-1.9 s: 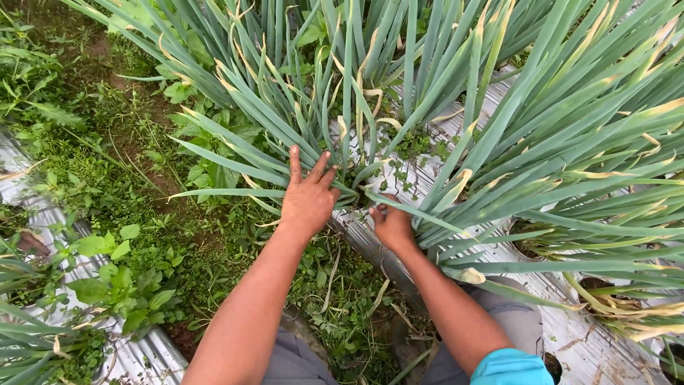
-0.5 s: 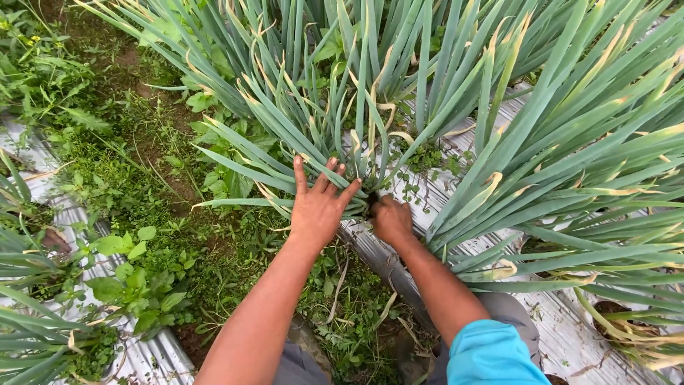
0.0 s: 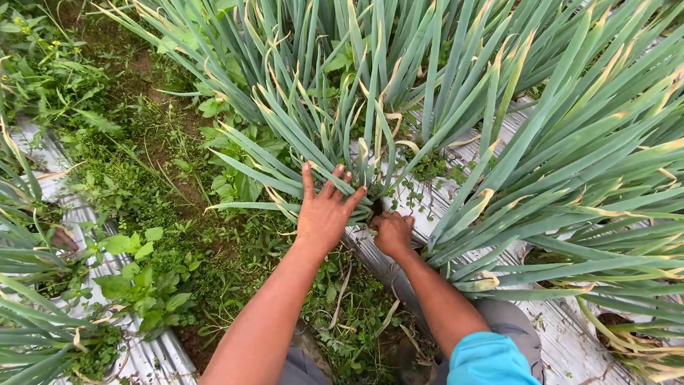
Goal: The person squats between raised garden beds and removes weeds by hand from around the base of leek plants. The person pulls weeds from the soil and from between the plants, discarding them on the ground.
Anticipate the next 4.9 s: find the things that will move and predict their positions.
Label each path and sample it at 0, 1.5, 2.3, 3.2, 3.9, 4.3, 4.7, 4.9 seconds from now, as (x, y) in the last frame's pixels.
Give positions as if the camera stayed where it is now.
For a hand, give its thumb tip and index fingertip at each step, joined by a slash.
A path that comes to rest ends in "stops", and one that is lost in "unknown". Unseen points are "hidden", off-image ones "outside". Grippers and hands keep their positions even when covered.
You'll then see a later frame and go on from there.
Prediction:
right hand: (378, 234)/(373, 229) (395, 214)/(392, 212) (372, 227)/(374, 223) (380, 252)/(388, 232) (373, 216)/(374, 220) (371, 259)/(370, 263) (382, 262)/(385, 238) (373, 320)/(375, 315)

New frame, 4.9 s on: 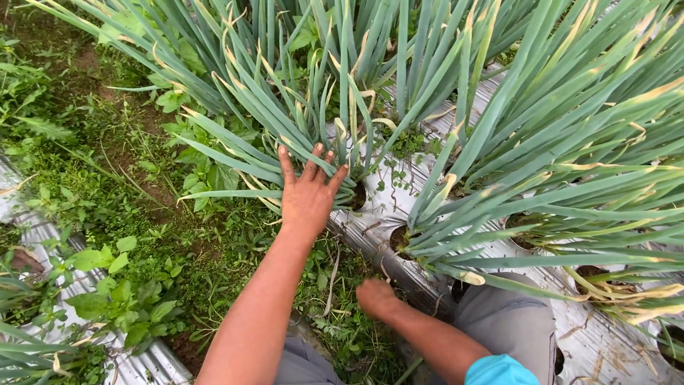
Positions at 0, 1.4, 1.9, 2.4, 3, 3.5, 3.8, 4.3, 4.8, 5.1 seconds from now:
small leek plant with blue-green leaves: (442, 222) (442, 222) (442, 222) (442, 222) (429, 231) (468, 260) (474, 264) (471, 252) (459, 250) (459, 255)
left hand: (318, 205)/(347, 170) (370, 238)/(386, 204) (401, 266)/(397, 245) (404, 253)/(405, 217) (386, 224)/(393, 202) (461, 240)/(469, 227) (472, 246)/(471, 238) (468, 227)/(463, 218) (452, 223)/(451, 220) (450, 230)/(436, 235)
right hand: (365, 302)/(367, 297) (362, 299)/(362, 288) (439, 315)/(424, 303) (464, 241)/(446, 215) (415, 213)/(404, 198) (408, 219)/(393, 212) (432, 181)/(435, 166) (435, 176)/(449, 148) (451, 171)/(451, 173) (444, 174)/(442, 172)

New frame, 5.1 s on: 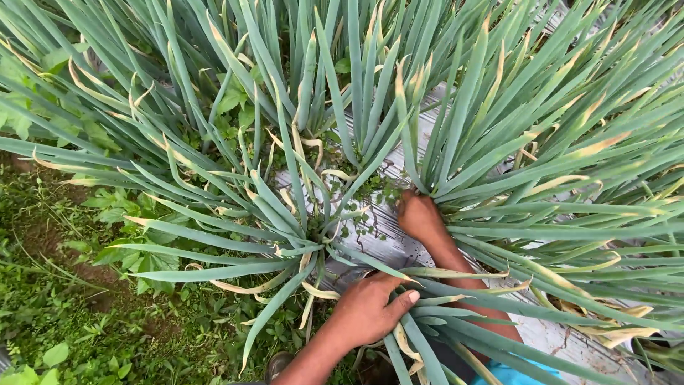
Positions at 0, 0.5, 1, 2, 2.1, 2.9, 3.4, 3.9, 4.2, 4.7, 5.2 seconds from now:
small leek plant with blue-green leaves: (430, 312) (433, 318) (429, 316) (427, 323) (425, 315) (411, 309) (408, 316) (403, 315) (399, 317) stops
left hand: (416, 293)/(403, 292) (422, 298)/(412, 281) (419, 296)/(413, 279) (417, 303)/(409, 284) (416, 299)/(407, 281) (406, 315)/(368, 230) (401, 317)/(356, 250) (397, 322)/(352, 251) (391, 325)/(349, 250) (388, 326)/(348, 250) (386, 329)/(349, 251)
right hand: (404, 209)/(402, 206) (378, 241)/(385, 244) (406, 199)/(414, 173) (389, 240)/(388, 244) (393, 228)/(390, 227) (371, 236)/(370, 240) (374, 229)/(383, 210) (378, 218)/(369, 210) (370, 237)/(367, 243) (368, 216)/(354, 211) (381, 219)/(356, 208)

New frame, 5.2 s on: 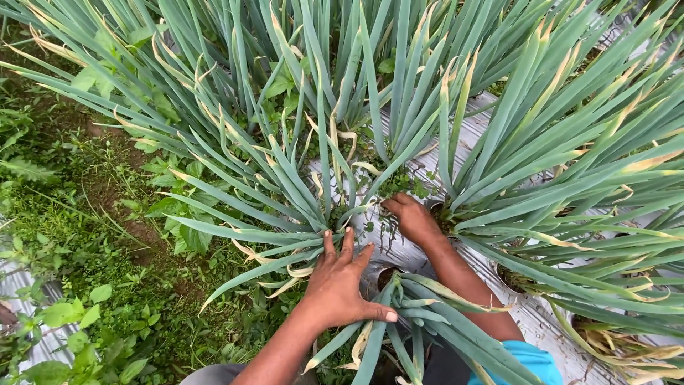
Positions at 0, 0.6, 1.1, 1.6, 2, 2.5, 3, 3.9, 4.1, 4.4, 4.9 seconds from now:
trailing weed sprigs with small round leaves: (385, 220) (381, 217) (382, 232) (378, 220) (384, 212) (378, 255) hidden hidden hidden hidden hidden
left hand: (396, 318)/(371, 241) (394, 322)/(370, 243) (404, 318)/(367, 253) (398, 316)/(369, 244) (396, 318)/(368, 245) (396, 322)/(372, 245) (394, 322)/(371, 243) (390, 320)/(351, 246) (389, 322)/(353, 248) stops
right hand: (406, 220)/(383, 206) (404, 222)/(386, 205) (392, 242)/(394, 237) (394, 216)/(376, 206) (400, 220)/(381, 210) (378, 268)/(367, 261) (401, 200)/(408, 189) (376, 246)/(371, 231) (375, 238)/(355, 228) (367, 238)/(354, 229) (374, 231)/(366, 222)

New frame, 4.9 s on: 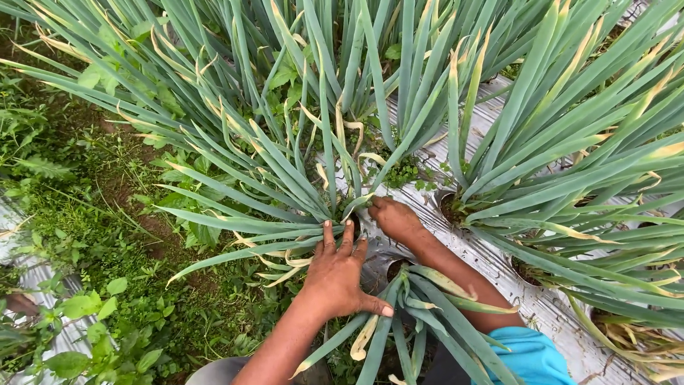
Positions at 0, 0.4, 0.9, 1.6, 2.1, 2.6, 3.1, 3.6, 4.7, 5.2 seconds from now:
small leek plant with blue-green leaves: (410, 302) (415, 303) (424, 301) (419, 302) (421, 306) (413, 299) stops
left hand: (394, 312)/(365, 237) (398, 317)/(364, 244) (410, 295)/(370, 242) (400, 304)/(371, 242) (402, 309)/(374, 242) (392, 303)/(370, 236) (392, 304)/(369, 237) (391, 305)/(367, 239) (394, 299)/(367, 239) (394, 299)/(366, 238)
right hand: (383, 220)/(374, 212) (432, 228)/(420, 230) (435, 302)/(418, 293) (422, 353)/(413, 347) (413, 224)/(410, 197) (424, 201)/(413, 199) (398, 234)/(401, 225) (402, 192)/(391, 176) (405, 183)/(409, 168) (416, 190)/(413, 172)

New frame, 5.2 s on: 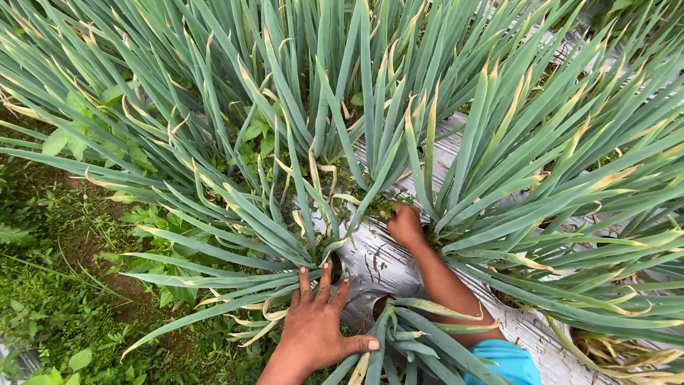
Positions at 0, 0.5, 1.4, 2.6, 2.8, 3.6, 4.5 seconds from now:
dense tuft of small green weeds: (382, 206) (388, 209) (385, 203) (376, 211) (369, 208) (374, 207) (364, 210)
right hand: (391, 223)/(387, 206) (386, 218)/(391, 207) (396, 210)/(395, 192) (384, 220)/(381, 205) (381, 211)/(367, 201) (387, 216)/(381, 207) (356, 228)/(374, 214)

